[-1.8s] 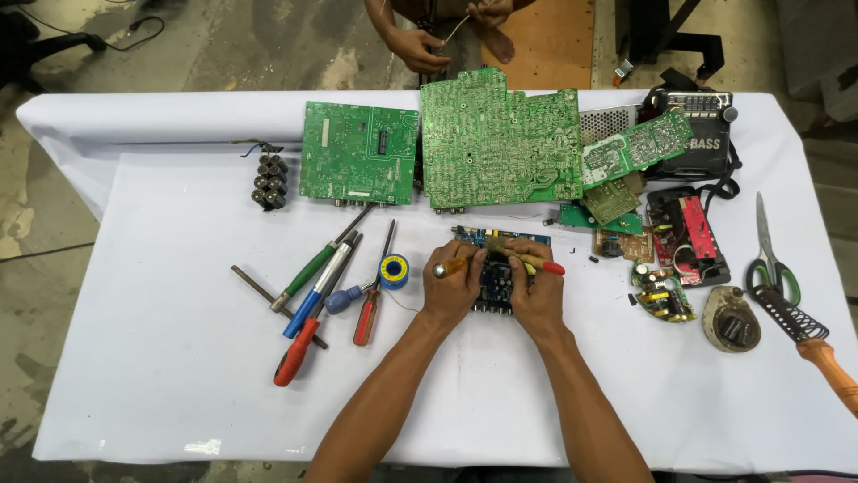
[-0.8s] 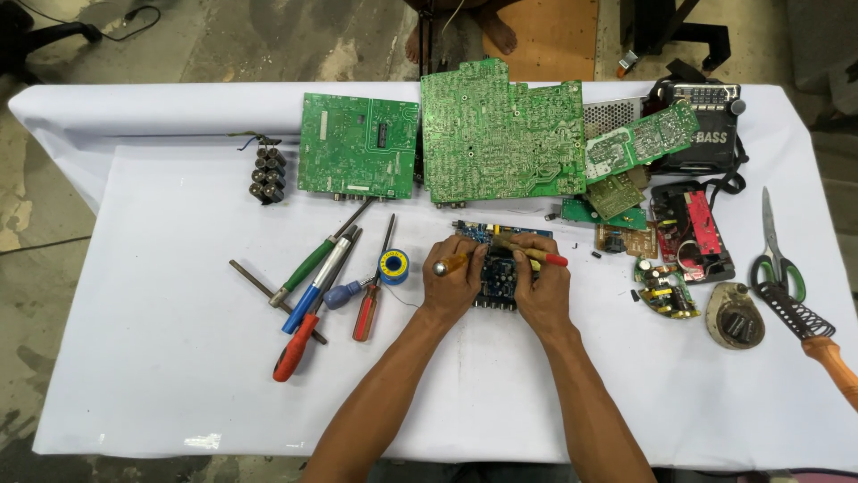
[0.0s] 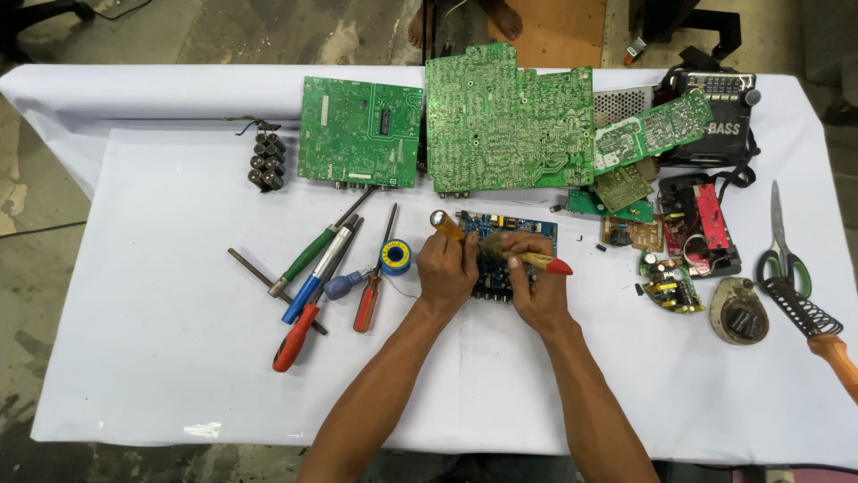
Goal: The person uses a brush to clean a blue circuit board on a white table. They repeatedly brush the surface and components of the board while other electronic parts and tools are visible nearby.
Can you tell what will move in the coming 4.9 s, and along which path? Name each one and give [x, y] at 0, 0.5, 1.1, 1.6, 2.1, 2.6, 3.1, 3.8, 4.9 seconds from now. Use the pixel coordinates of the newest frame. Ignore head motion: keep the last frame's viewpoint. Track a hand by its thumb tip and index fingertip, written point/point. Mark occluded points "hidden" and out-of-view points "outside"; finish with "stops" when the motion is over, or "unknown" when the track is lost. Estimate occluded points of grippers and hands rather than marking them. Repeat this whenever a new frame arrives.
wooden brush with red tip: [528, 258] [521, 260] [531, 257] [542, 257] [564, 255] [555, 258] [553, 253] [544, 258] [564, 257]
amber-handled screwdriver with metal cap: [452, 231] [458, 241] [462, 239] [462, 240] [467, 246] [468, 255] [468, 252] [489, 255] [482, 254]
left hand: [475, 235]/[467, 247] [484, 239]/[477, 245] [488, 242]/[479, 248] [490, 240]/[482, 249] [500, 254]/[487, 267] [502, 256]/[491, 267] [504, 253]/[492, 269] [514, 265]/[494, 277] [505, 266]/[487, 278]
right hand: [512, 252]/[515, 252] [500, 256]/[512, 255] [510, 251]/[518, 251] [522, 251]/[526, 251] [542, 254]/[545, 256] [537, 257]/[543, 255] [536, 252]/[543, 255] [522, 262]/[527, 261] [539, 250]/[539, 255]

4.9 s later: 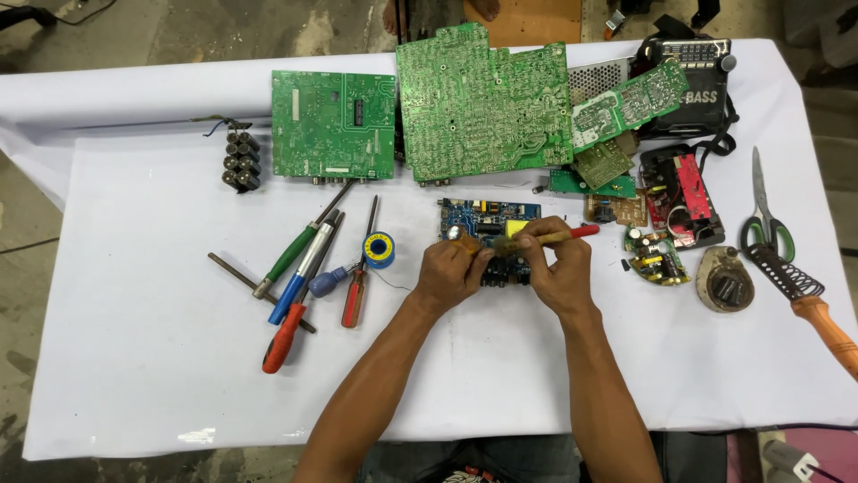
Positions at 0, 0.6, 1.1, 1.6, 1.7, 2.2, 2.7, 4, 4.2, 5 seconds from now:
wooden brush with red tip: [547, 239] [524, 238] [521, 240] [515, 237] [517, 237] [519, 234] [515, 235] [515, 236] [520, 238] [513, 236]
amber-handled screwdriver with metal cap: [466, 241] [454, 227] [450, 234] [448, 233] stops
left hand: [490, 252]/[473, 266] [475, 231]/[463, 247] [473, 230]/[464, 240] stops
right hand: [522, 234]/[522, 239] [506, 233]/[503, 236] [503, 232]/[502, 234] [495, 235]/[502, 230] [494, 236]/[504, 231] [501, 233]/[513, 225] [496, 235]/[508, 232] stops

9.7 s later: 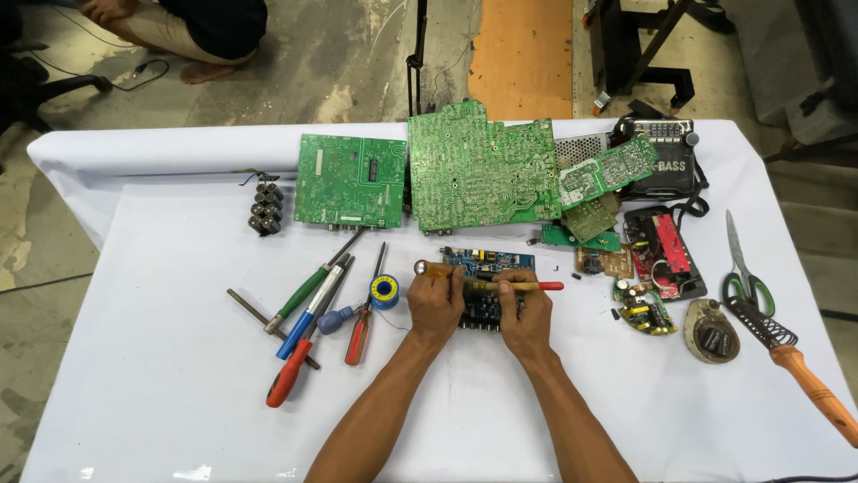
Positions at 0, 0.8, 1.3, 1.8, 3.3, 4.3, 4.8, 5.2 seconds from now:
right hand: [505, 279]/[500, 281] [500, 281]/[499, 283] [511, 280]/[505, 282] [511, 282]/[510, 282] [499, 276]/[505, 266] stops

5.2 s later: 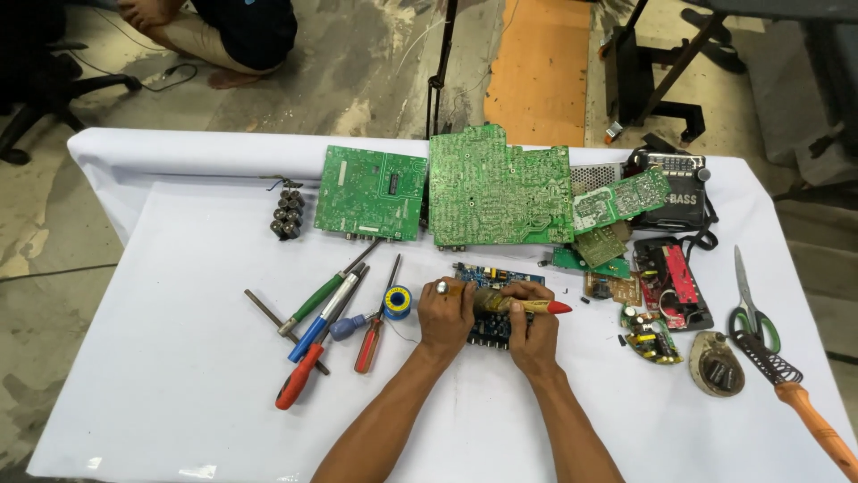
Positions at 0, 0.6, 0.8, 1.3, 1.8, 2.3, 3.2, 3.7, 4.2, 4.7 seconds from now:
amber-handled screwdriver with metal cap: [452, 290] [457, 306] [463, 294] [461, 297] [458, 296] [460, 295] [458, 293] [457, 297] [456, 296] [462, 300]
left hand: [474, 283]/[466, 291] [486, 292]/[478, 303] stops
right hand: [520, 299]/[522, 284] [536, 301]/[540, 287] [529, 301]/[534, 287] [528, 296]/[534, 287] [511, 297]/[518, 296] stops

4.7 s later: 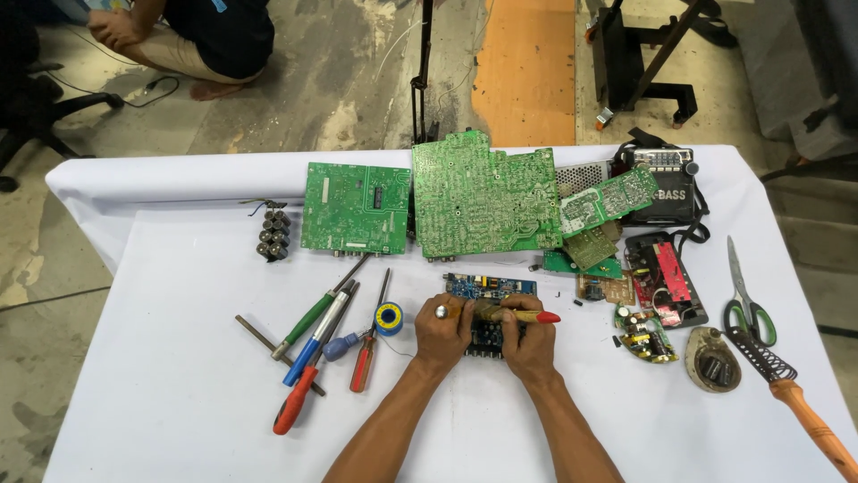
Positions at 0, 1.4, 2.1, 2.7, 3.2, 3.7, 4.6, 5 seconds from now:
wooden brush with red tip: [517, 315] [526, 314] [530, 311] [527, 314] [536, 301] [530, 301] [512, 313] [516, 312]
amber-handled screwdriver with metal cap: [450, 311] [452, 313] [444, 316] [455, 308] [447, 314] [430, 298] [432, 295] [433, 288]
right hand: [509, 310]/[510, 304] [515, 308]/[516, 307] [517, 305]/[525, 302] [515, 309]/[515, 308] [530, 295]/[531, 295] [522, 296]/[522, 294] [502, 308]/[504, 306] [507, 306]/[509, 305]

